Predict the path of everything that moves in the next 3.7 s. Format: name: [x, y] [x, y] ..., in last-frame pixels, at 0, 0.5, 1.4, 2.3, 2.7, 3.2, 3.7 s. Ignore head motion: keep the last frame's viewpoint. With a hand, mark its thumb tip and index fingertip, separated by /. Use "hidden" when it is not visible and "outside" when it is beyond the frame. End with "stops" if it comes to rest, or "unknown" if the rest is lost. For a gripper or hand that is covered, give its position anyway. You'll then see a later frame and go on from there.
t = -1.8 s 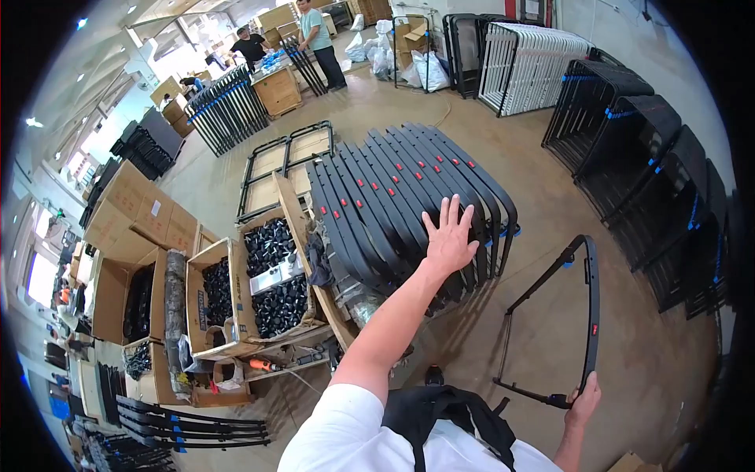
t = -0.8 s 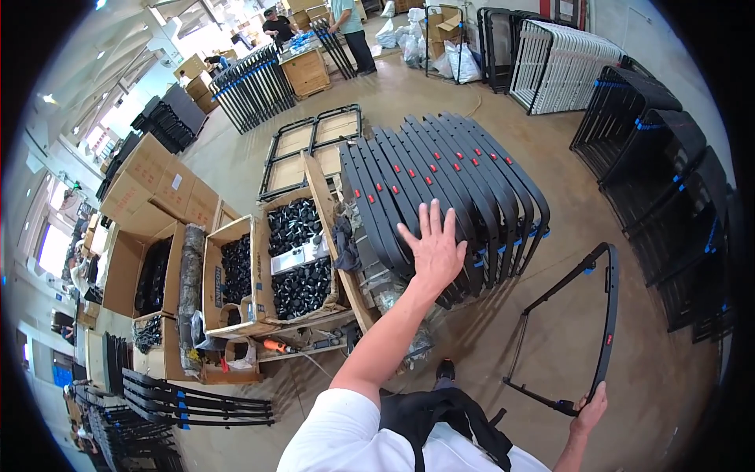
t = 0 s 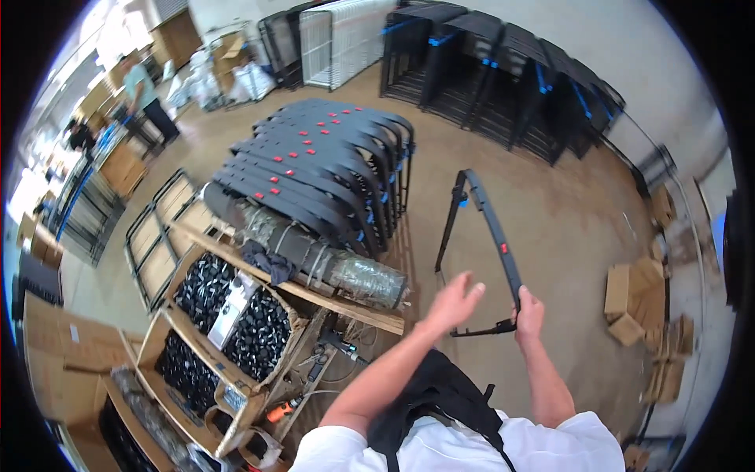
black rectangular metal frame with blue clips: [481, 257] [456, 299] [277, 307] [246, 372] [257, 363] [257, 370] [257, 370]
black pneumatic drill with air hose: [339, 342] [339, 342] [339, 342] [327, 358] [348, 335] [338, 337] [398, 324]
left hand: [480, 287]/[469, 272] [497, 341]/[491, 348] [227, 464]/[226, 456] outside outside [249, 416]/[250, 411] [349, 302]/[358, 297]
right hand: [527, 287]/[520, 302] [485, 375]/[478, 390] [501, 314]/[480, 314] [329, 351]/[328, 355] [350, 345]/[355, 335] [346, 353]/[351, 342] [394, 341]/[405, 333]

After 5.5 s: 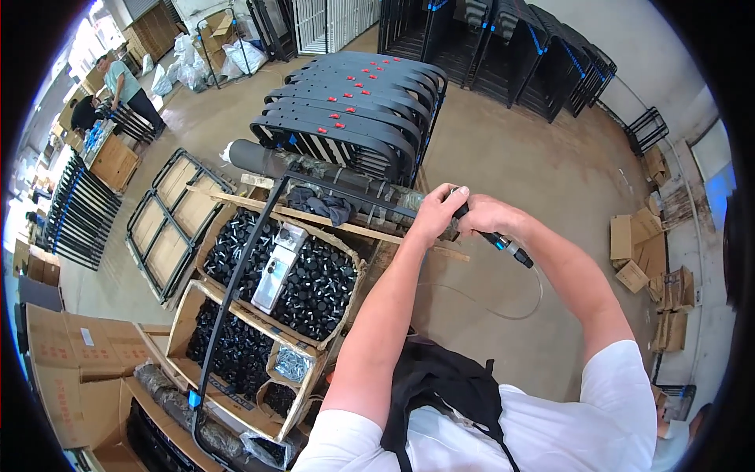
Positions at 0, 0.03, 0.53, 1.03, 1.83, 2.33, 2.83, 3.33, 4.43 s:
black pneumatic drill with air hose: [470, 216] [470, 216] [366, 177] [278, 146] [277, 153] [276, 152] [235, 217] [199, 289] [205, 295]
left hand: [464, 190]/[464, 196] [464, 189]/[465, 195] [352, 147]/[358, 155] [261, 129]/[270, 132] [261, 137]/[271, 141] [258, 136]/[267, 137] [212, 201]/[224, 202] [177, 277]/[188, 276] [183, 285]/[195, 283]
right hand: [466, 230]/[471, 229] [466, 229]/[471, 229] [361, 185]/[373, 185] [279, 153]/[290, 156] [280, 161]/[294, 161] [284, 160]/[289, 162] [238, 225]/[252, 219] [204, 299]/[218, 293] [214, 304]/[226, 297]

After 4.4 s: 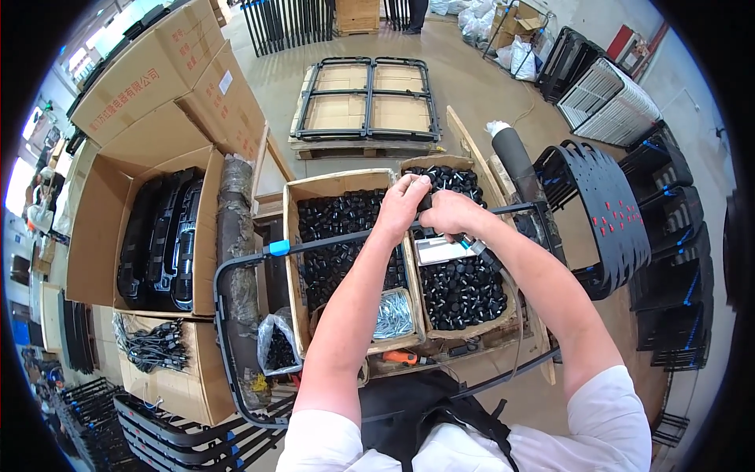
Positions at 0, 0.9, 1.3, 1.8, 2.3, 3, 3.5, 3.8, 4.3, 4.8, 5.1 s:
black pneumatic drill with air hose: [429, 206] [477, 259] [494, 406] [479, 417] [475, 416] [472, 415] [447, 423] [342, 361] [304, 315] stops
left hand: [425, 177]/[430, 187] [479, 227]/[479, 234] [504, 391]/[503, 390] [487, 400]/[487, 398] [479, 405]/[479, 401] [481, 408]/[481, 402] [448, 414]/[438, 407] [331, 332]/[347, 338] [294, 292]/[300, 302] stops
right hand: [429, 222]/[440, 229] [476, 276]/[485, 278] [488, 421]/[503, 419] [477, 431]/[486, 420] [472, 433]/[480, 412] [471, 430]/[477, 423] [442, 440]/[450, 404] [357, 380]/[348, 348] [313, 332]/[304, 301] stops

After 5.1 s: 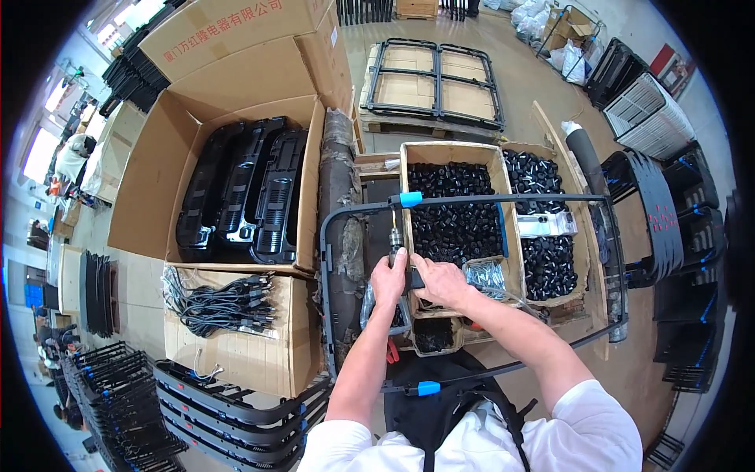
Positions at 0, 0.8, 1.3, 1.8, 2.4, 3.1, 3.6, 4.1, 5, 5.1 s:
black pneumatic drill with air hose: [410, 275] [412, 266] [413, 267] [412, 272] [426, 273] [428, 270] [428, 266] [429, 262] [432, 266] [434, 266]
left hand: [402, 250]/[397, 263] [406, 241]/[389, 252] [407, 243]/[389, 253] [407, 249]/[389, 259] [422, 253]/[402, 259] [424, 250]/[404, 257] [425, 247]/[403, 252] [425, 242]/[403, 246] [430, 247]/[405, 248] [431, 248]/[405, 249]
right hand: [418, 291]/[416, 257] [415, 285]/[418, 243] [415, 285]/[415, 262] [416, 292]/[417, 267] [431, 289]/[433, 257] [433, 287]/[436, 254] [431, 283]/[434, 247] [432, 280]/[434, 242] [433, 284]/[432, 260] [434, 285]/[433, 261]

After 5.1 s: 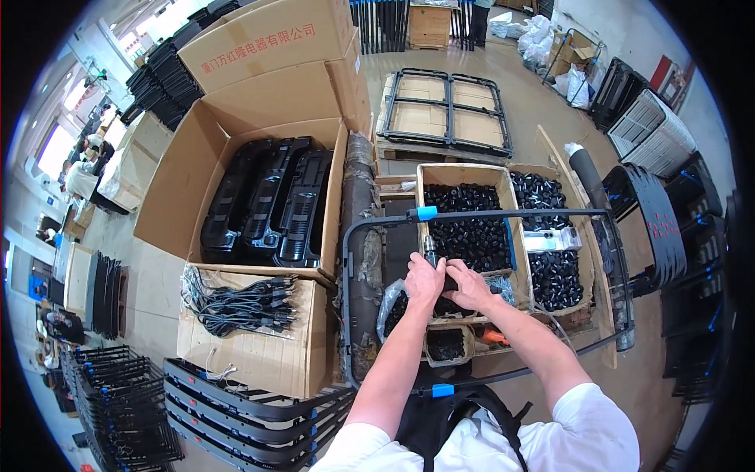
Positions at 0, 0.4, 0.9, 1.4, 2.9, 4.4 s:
black pneumatic drill with air hose: [446, 277] [450, 292] [452, 422] [436, 431] [436, 425] [447, 414]
left hand: [444, 260]/[419, 261] [446, 272]/[420, 276] [453, 406]/[441, 407] [428, 413]/[424, 416] [434, 407]/[426, 407] [447, 399]/[436, 398]
right hand: [446, 295]/[446, 272] [453, 309]/[449, 283] [459, 434]/[457, 409] [443, 444]/[440, 421] [439, 443]/[437, 423] [454, 433]/[453, 405]

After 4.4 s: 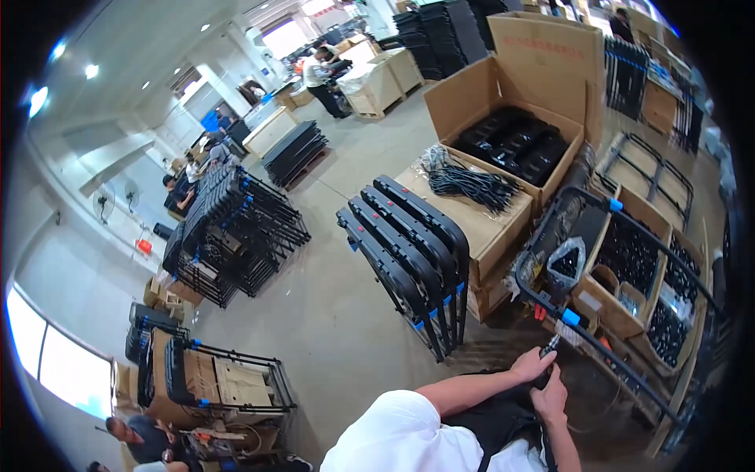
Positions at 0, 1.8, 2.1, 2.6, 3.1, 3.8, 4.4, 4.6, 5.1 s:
black pneumatic drill with air hose: [544, 371] [553, 407] [616, 425] [654, 404] [662, 400] stops
black knob with threaded stud: hidden hidden hidden hidden hidden [673, 305] [714, 306] stops
black knob with threaded stud: hidden hidden hidden hidden hidden hidden [677, 396] [676, 413] hidden
left hand: [556, 353]/[543, 356] [559, 402]/[542, 406] [591, 404]/[584, 406] [653, 335]/[654, 328] [648, 323]/[649, 314] [673, 309]/[675, 305] [715, 307]/[717, 304] [715, 307]/[717, 305] [714, 311]/[718, 311]
right hand: [537, 390]/[556, 362] [542, 422]/[553, 408] [595, 440]/[608, 436] [633, 415]/[648, 410] [635, 424]/[641, 421] [653, 325]/[653, 321] [676, 397]/[676, 393] [675, 414]/[675, 411] unknown

